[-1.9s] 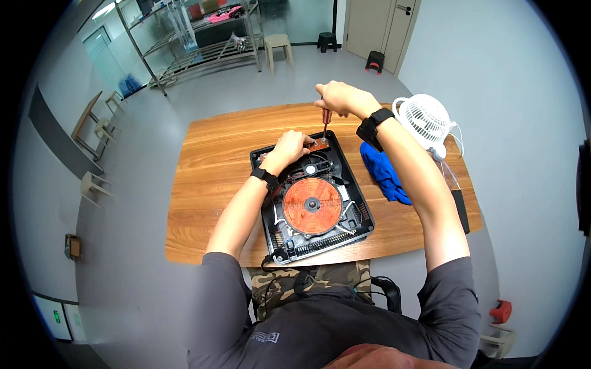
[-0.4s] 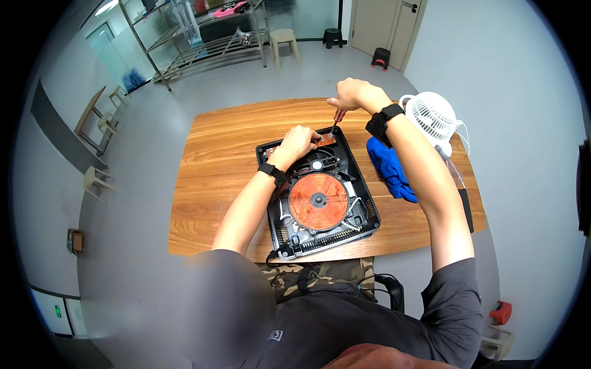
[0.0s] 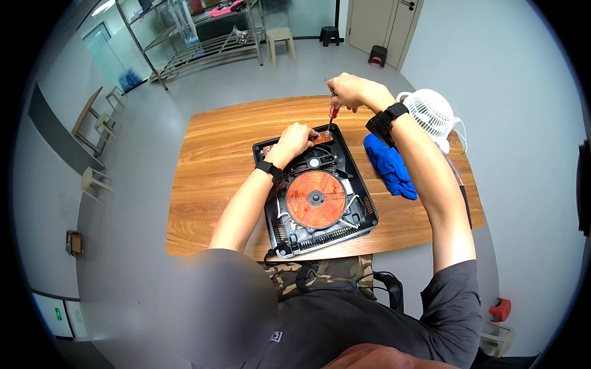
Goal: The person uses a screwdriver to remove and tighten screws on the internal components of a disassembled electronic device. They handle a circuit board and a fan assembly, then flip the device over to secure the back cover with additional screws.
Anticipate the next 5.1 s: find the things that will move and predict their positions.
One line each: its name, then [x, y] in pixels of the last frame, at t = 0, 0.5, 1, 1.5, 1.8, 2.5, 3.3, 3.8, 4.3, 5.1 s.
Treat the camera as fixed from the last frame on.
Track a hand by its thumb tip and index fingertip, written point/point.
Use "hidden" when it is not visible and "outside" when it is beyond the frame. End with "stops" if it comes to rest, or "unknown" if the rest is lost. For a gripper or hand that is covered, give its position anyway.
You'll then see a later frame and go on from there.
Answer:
screwdriver with stars-and-stripes handle: [333, 111] [332, 111] [335, 113] [331, 112] [329, 113] [334, 99] [364, 157] [356, 172] [353, 179] [353, 179]
left hand: [311, 145]/[316, 135] [310, 145]/[315, 134] [310, 144]/[315, 134] [309, 144]/[313, 134] [310, 144]/[315, 134] [310, 144]/[315, 134] [297, 145]/[302, 134] [236, 165]/[240, 154] [228, 182]/[228, 174] [269, 187]/[264, 195]
right hand: [332, 103]/[340, 100] [329, 100]/[332, 92] [332, 105]/[338, 95] [326, 99]/[337, 95] [324, 104]/[333, 96] [339, 93]/[353, 87] [371, 143]/[384, 140] [365, 164]/[375, 159] [372, 154]/[381, 154] [358, 182]/[367, 183]

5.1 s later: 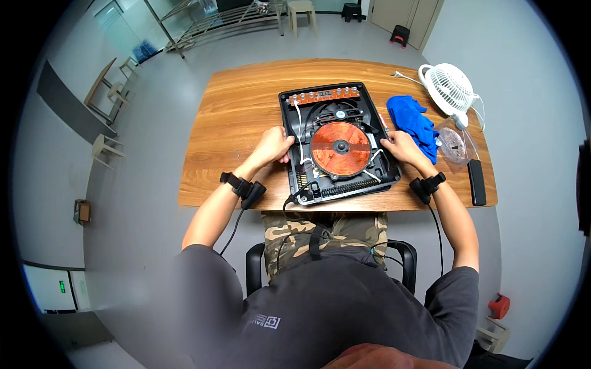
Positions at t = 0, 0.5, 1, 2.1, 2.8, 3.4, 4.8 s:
black induction cooker housing with copper coil: [339, 141] [402, 133] [426, 125] [389, 111] [334, 130] [322, 134] [356, 137]
left hand: [292, 137]/[287, 145] [352, 128]/[346, 135] [380, 131]/[370, 142] [359, 122]/[348, 128] [305, 83]/[303, 100] [282, 115]/[274, 131] [323, 125]/[302, 129]
right hand: [382, 142]/[390, 145] [448, 133]/[452, 138] [465, 120]/[474, 128] [404, 80]/[419, 82] [303, 98]/[330, 94] [354, 117]/[368, 133] [392, 111]/[397, 131]

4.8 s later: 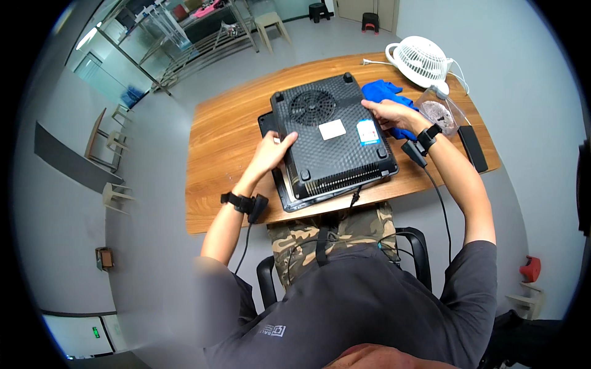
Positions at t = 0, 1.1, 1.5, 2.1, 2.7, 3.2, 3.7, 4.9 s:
black induction cooker housing with copper coil: [331, 135] [327, 133] [318, 132] [314, 133] [315, 133] [314, 135] [315, 138] [315, 142]
left hand: [298, 132]/[283, 140] [288, 133]/[278, 138] [280, 137]/[271, 140] [269, 132]/[269, 142] [269, 132]/[273, 147] [268, 132]/[271, 144] [274, 140]/[270, 147] [283, 143]/[267, 147]
right hand: [363, 100]/[374, 118] [357, 103]/[362, 117] [350, 97]/[346, 110] [353, 99]/[341, 107] [352, 99]/[335, 110] [351, 104]/[335, 114] [348, 110]/[339, 117] [347, 116]/[349, 115]

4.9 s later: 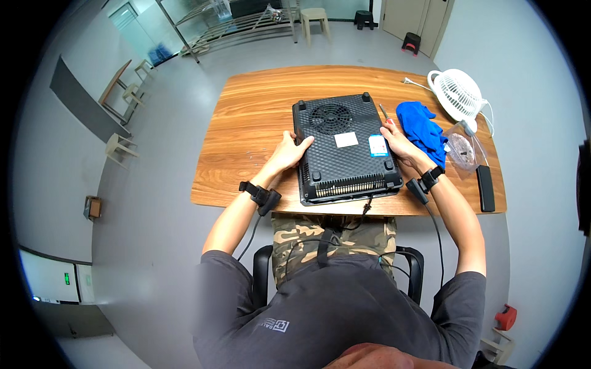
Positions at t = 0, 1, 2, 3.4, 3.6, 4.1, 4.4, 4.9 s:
black power cord: [367, 208] [367, 208] [367, 208] [390, 202] [389, 202] [389, 204] [389, 204] [387, 209]
left hand: [313, 137]/[293, 138] [352, 197]/[379, 166] [353, 194]/[379, 159] [351, 193]/[376, 161] [351, 194]/[376, 162] [351, 196]/[377, 165] [353, 197]/[375, 166] [350, 193]/[371, 169]
right hand: [379, 127]/[379, 127] [377, 127]/[377, 126] [395, 180]/[400, 180] [386, 207]/[386, 200] [384, 205]/[385, 200] [385, 209]/[385, 203] [384, 210]/[384, 204] [396, 196]/[395, 191]

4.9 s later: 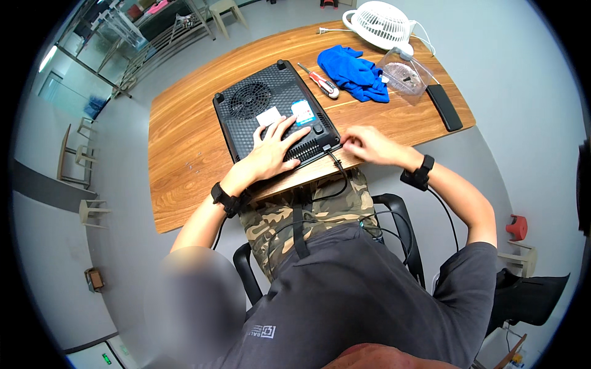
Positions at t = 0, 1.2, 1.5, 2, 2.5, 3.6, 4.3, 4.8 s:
left hand: [296, 164]/[308, 131] [302, 176]/[310, 133] [285, 141]/[284, 113] [251, 114]/[222, 110] [248, 116]/[221, 111] [246, 115]/[220, 110] [192, 144]/[193, 139] [200, 158]/[199, 153]
right hand: [345, 149]/[343, 143] [333, 128]/[338, 123] [281, 71]/[284, 57] [283, 80]/[287, 62] [281, 84]/[287, 63] [278, 83]/[284, 62] stops

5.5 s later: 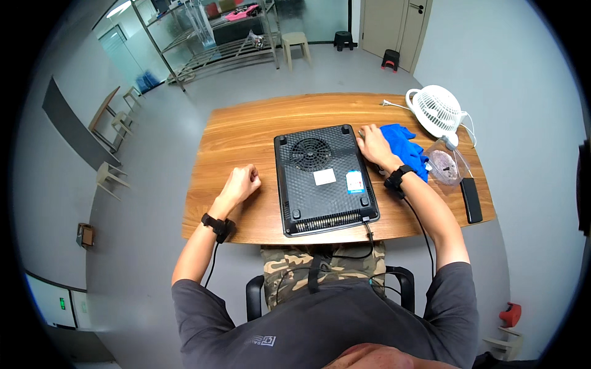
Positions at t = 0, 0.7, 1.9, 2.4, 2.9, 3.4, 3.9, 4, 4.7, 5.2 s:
screwdriver with stars-and-stripes handle: [371, 142] [372, 136] [303, 179] [304, 180] [296, 184] [286, 208] [281, 219] [281, 220] [275, 218] [274, 221]
left hand: [257, 177]/[254, 175] [284, 194]/[282, 191] [286, 194]/[282, 193] [287, 195]/[283, 194] [288, 200]/[283, 197] [286, 221]/[287, 215] [278, 214]/[290, 204] [279, 214]/[292, 204] [283, 215]/[283, 211] [282, 213]/[283, 210]
right hand: [358, 139]/[363, 128] [380, 142]/[384, 133] [323, 175]/[319, 165] [321, 177]/[320, 166] [308, 176]/[314, 162] [294, 199]/[299, 182] [285, 213]/[291, 195] [285, 214]/[290, 196] [280, 219]/[282, 199] [277, 227]/[280, 206]

